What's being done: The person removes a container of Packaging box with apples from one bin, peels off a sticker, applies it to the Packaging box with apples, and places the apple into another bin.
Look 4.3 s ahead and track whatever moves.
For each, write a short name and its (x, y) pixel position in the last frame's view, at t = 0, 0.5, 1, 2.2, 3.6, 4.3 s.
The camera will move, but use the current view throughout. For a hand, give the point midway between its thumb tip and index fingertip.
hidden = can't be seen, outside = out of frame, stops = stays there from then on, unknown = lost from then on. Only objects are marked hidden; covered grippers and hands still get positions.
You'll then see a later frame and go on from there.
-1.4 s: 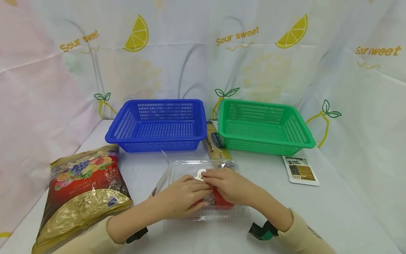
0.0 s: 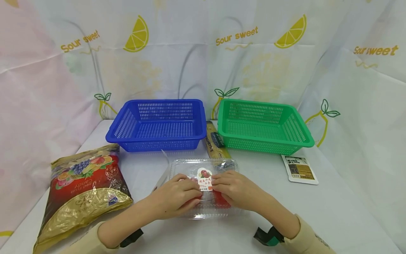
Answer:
clear plastic box of red apples with sticker: (205, 188) (205, 188) (205, 188) (205, 188) (206, 189) (211, 180)
left hand: (197, 199) (192, 194) (182, 179) (163, 177) (168, 182) (172, 171)
right hand: (212, 191) (213, 187) (219, 175) (238, 165) (235, 175) (241, 167)

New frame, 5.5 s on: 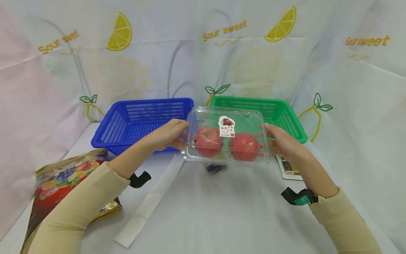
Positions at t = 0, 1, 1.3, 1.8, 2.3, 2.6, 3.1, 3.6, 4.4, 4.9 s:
clear plastic box of red apples with sticker: (226, 137) (246, 116) (250, 114) (252, 115) (252, 117) (251, 120) (250, 123) (250, 124) stops
left hand: (191, 129) (210, 102) (213, 101) (218, 104) (219, 106) (219, 110) (224, 115) (226, 118) (228, 124) (230, 120)
right hand: (258, 125) (275, 104) (278, 102) (280, 104) (277, 107) (276, 111) (271, 118) (270, 120) stops

